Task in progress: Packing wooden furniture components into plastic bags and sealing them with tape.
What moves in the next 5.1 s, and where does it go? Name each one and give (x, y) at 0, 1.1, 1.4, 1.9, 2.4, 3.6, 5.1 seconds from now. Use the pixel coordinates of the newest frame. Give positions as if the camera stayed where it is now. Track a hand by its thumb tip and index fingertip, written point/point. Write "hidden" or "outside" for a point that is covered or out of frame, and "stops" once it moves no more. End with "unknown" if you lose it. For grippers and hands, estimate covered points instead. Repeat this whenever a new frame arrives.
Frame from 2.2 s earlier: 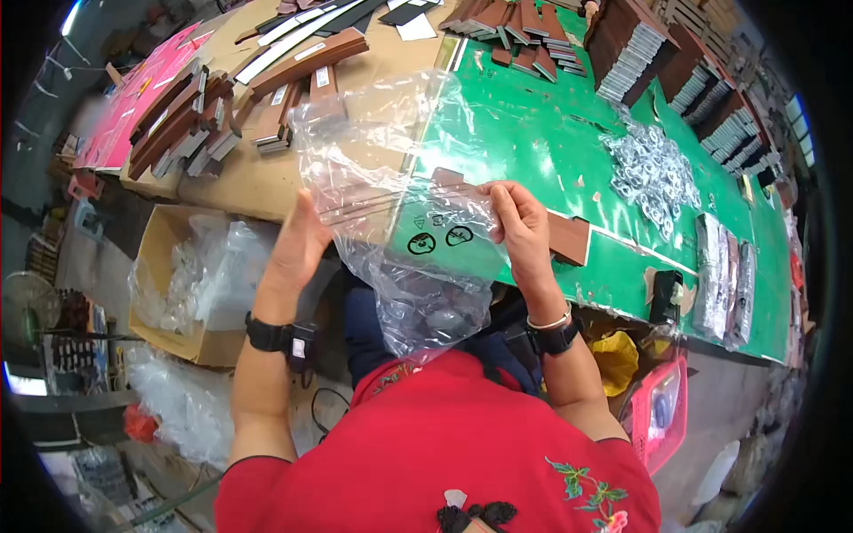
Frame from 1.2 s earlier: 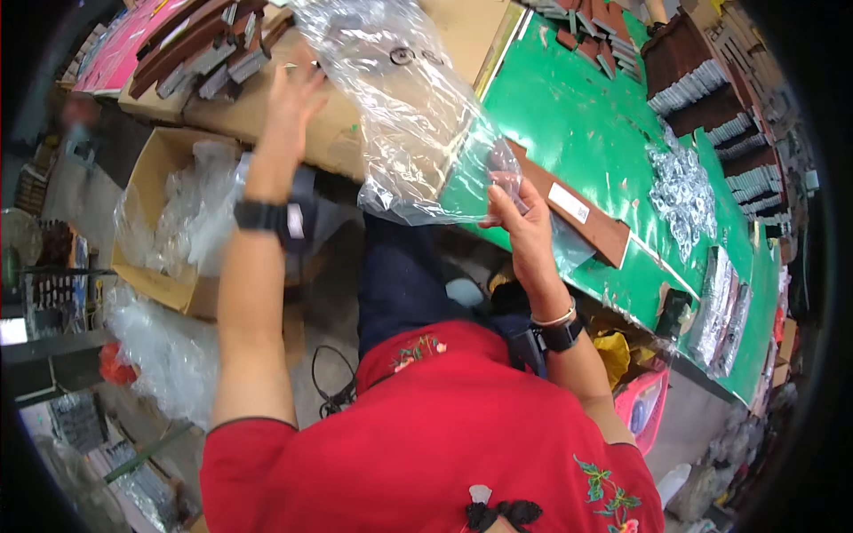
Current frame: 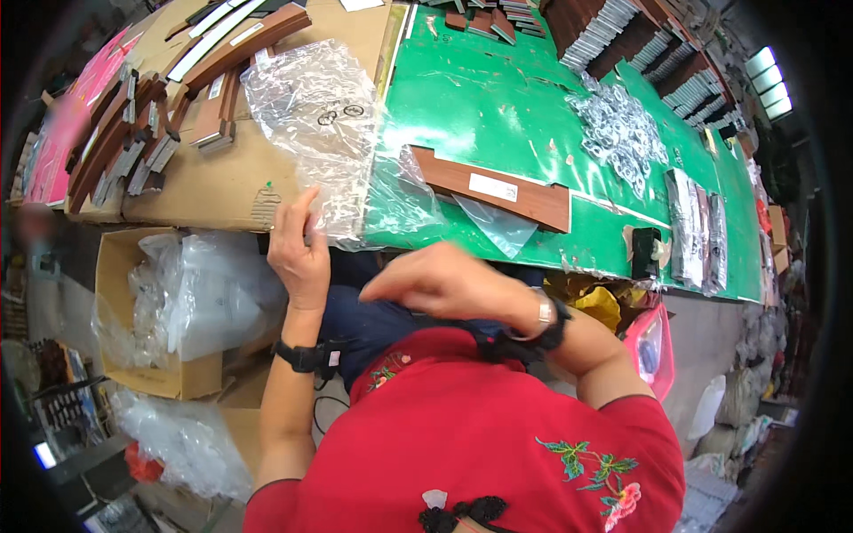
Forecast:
large clear printed plastic bag: (336, 144) (329, 165) (348, 154) (445, 179) (454, 173) (465, 187) (474, 179)
labeled bundle of brown wooden slats: (490, 188) (481, 201) (507, 289) (446, 192) (446, 158) (401, 174) (457, 199)
left hand: (312, 219)/(315, 194) (314, 238)/(305, 206) (382, 204)/(373, 174) (525, 321)/(546, 286) (321, 139)/(305, 112) (367, 122)/(377, 114) (445, 175)/(453, 168)
right hand: (396, 300)/(369, 277) (524, 235)/(533, 191) (556, 336)/(541, 291) (458, 236)/(444, 215) (457, 226)/(448, 185) (541, 213)/(515, 169) (576, 196)/(585, 189)

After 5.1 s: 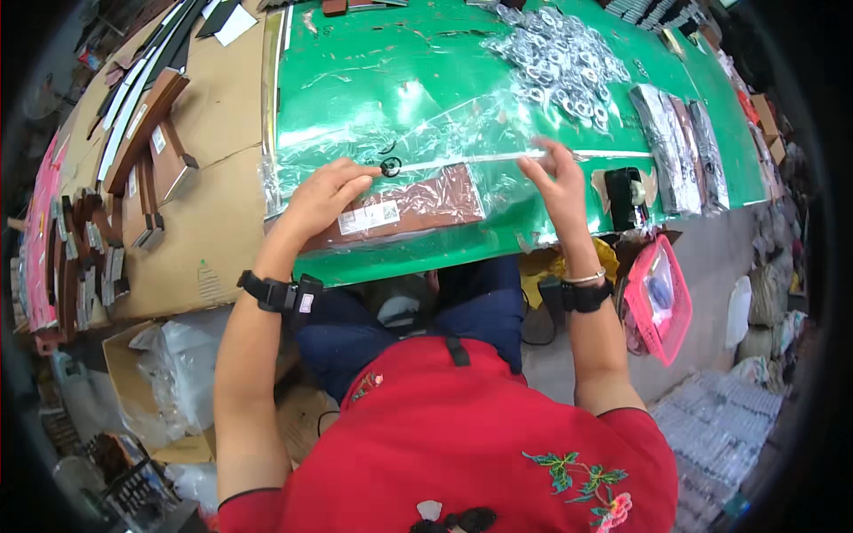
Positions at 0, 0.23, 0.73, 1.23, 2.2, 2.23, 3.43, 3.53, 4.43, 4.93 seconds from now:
large clear printed plastic bag: (407, 173) (418, 188) (410, 187) (411, 194) (429, 176) (429, 176) (414, 180) (415, 172) stops
left hand: (366, 188)/(376, 174) (371, 193)/(376, 164) (319, 168)/(313, 138) (283, 166)/(276, 161) (367, 192)/(376, 165) (368, 192)/(377, 164) (358, 209)/(369, 175) unknown
right hand: (525, 161)/(536, 148) (559, 193)/(558, 197) (399, 221)/(391, 190) (398, 226)/(387, 192) (586, 122)/(582, 95) (591, 131)/(592, 86) (504, 116)/(509, 113) (540, 97)/(540, 89) unknown

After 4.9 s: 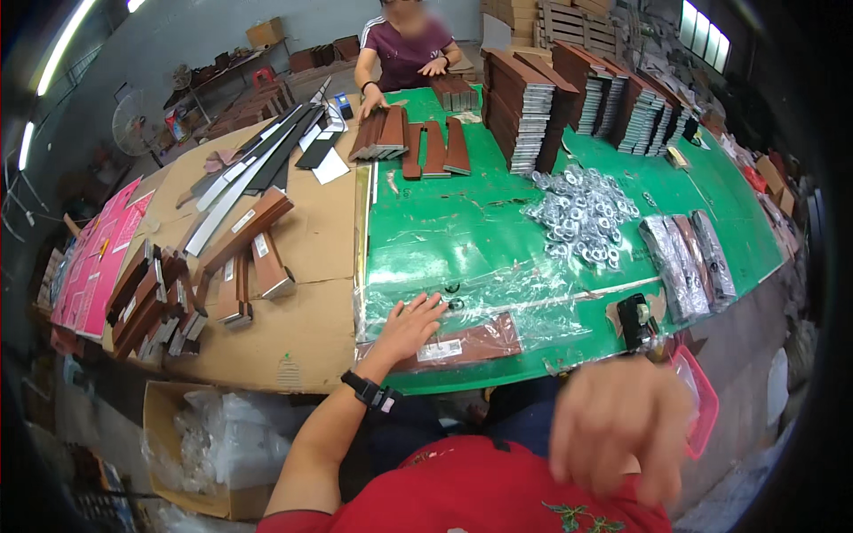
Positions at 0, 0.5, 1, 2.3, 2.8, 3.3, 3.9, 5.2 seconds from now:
large clear printed plastic bag: (467, 313) (467, 313) (455, 323) (482, 314) (480, 318) (489, 313) (483, 312) (470, 326)
small packet of metal washers: hidden hidden hidden (579, 307) (552, 311) (584, 272) (483, 293) hidden
left hand: (435, 328)/(443, 306) (429, 312)/(433, 287) (364, 293)/(360, 293) (471, 325)/(477, 301) (518, 315)/(531, 288) (537, 287)/(541, 280) (497, 291)/(507, 269) (452, 330)/(474, 306)
right hand: (676, 475)/(641, 492) (458, 324)/(465, 300) (492, 302)/(490, 282) (586, 302)/(576, 306) (552, 307)/(555, 309) (594, 271)/(585, 273) (486, 301)/(469, 299) (469, 376)/(466, 336)

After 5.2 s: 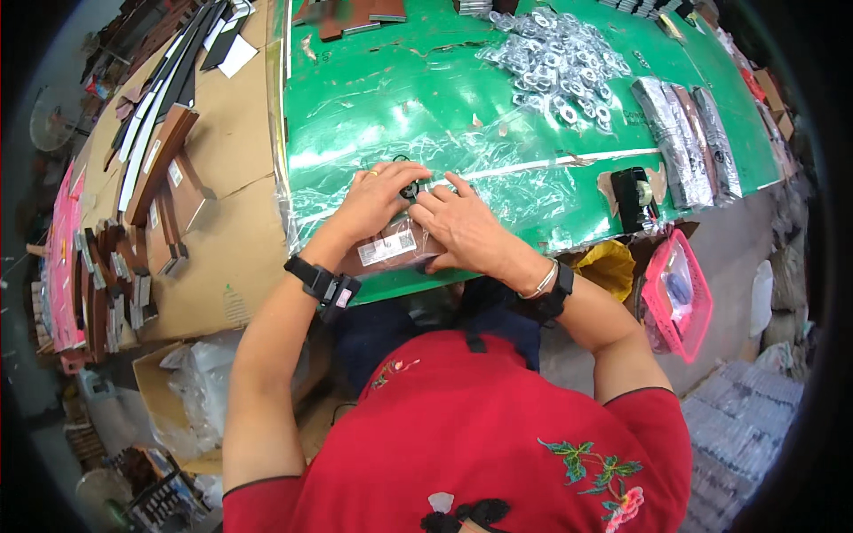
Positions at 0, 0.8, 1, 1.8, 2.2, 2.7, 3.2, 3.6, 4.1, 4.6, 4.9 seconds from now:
large clear printed plastic bag: (426, 200) (429, 193) (429, 193) (429, 193) (430, 188) (436, 191) (439, 198) (436, 203) (428, 204) (422, 203) (398, 208)
left hand: (406, 206)/(428, 175) (443, 186)/(435, 149) (450, 202)/(437, 163) (450, 209)/(450, 183) (449, 206)/(447, 198) (451, 203)/(451, 196) (450, 195)/(449, 191) (457, 184)/(453, 185) (470, 180)/(463, 179) (473, 181)/(463, 181) (478, 182)/(467, 180)
right hand: (434, 262)/(422, 215) (438, 263)/(425, 206) (471, 260)/(459, 181) (492, 201)/(488, 173) (478, 213)/(470, 190) (478, 220)/(469, 193) (551, 199)/(565, 171) (539, 198)/(571, 184) (553, 204)/(570, 210) (564, 183)/(561, 185) (483, 209)/(486, 214)

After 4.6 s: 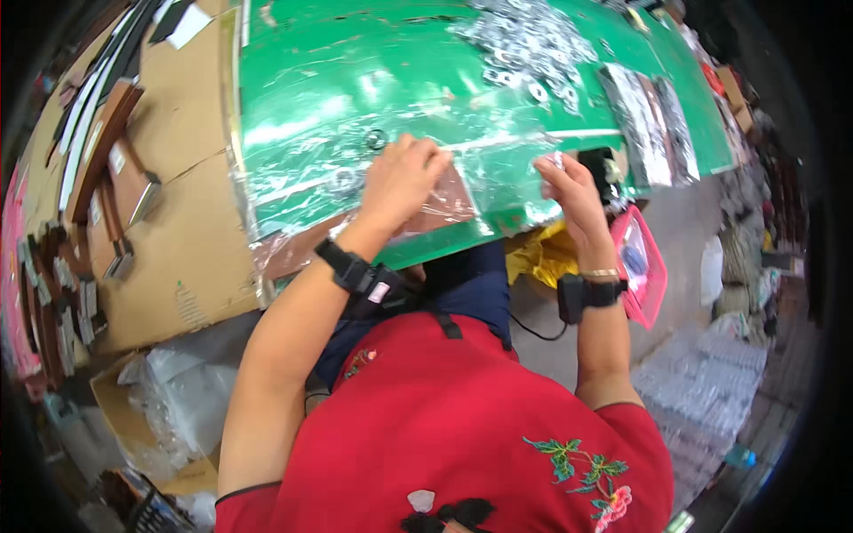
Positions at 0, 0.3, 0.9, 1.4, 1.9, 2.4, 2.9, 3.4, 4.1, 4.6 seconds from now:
large clear printed plastic bag: (393, 180) (370, 185) (364, 177) (359, 177) (354, 186) stops
left hand: (446, 158)/(433, 158) (451, 160)/(437, 157) (358, 81)/(376, 83) (340, 108)/(349, 82) (403, 175)/(404, 170) (410, 188)/(401, 178) (424, 220)/(409, 182) (428, 227)/(413, 195) (427, 221)/(413, 185) (427, 219)/(413, 189)
right hand: (539, 163)/(535, 165) (466, 186)/(467, 192) (400, 216)/(408, 208) (392, 204)/(404, 195) (381, 239)/(400, 197) (434, 218)/(431, 170) (426, 234)/(426, 173) (425, 138)/(427, 121) (443, 121)/(452, 118) (395, 130)/(398, 114)

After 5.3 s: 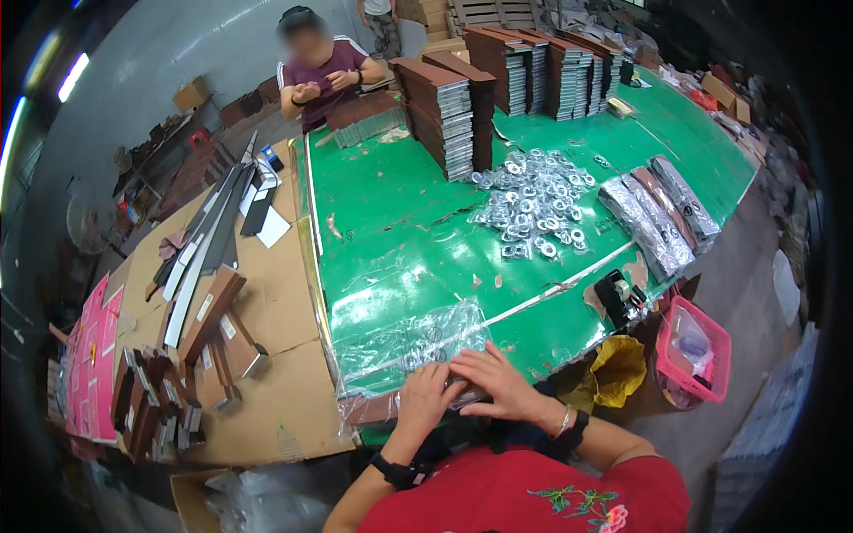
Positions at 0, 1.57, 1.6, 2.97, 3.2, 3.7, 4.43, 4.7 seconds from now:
left hand: (465, 384)/(451, 368) (469, 409)/(470, 386) (474, 417)/(476, 393) outside outside unknown
right hand: (462, 412)/(453, 366) (469, 408)/(450, 368) (469, 408)/(450, 368) (477, 401)/(456, 358) (477, 401)/(456, 359) (469, 402)/(448, 360) (468, 400)/(450, 360) unknown

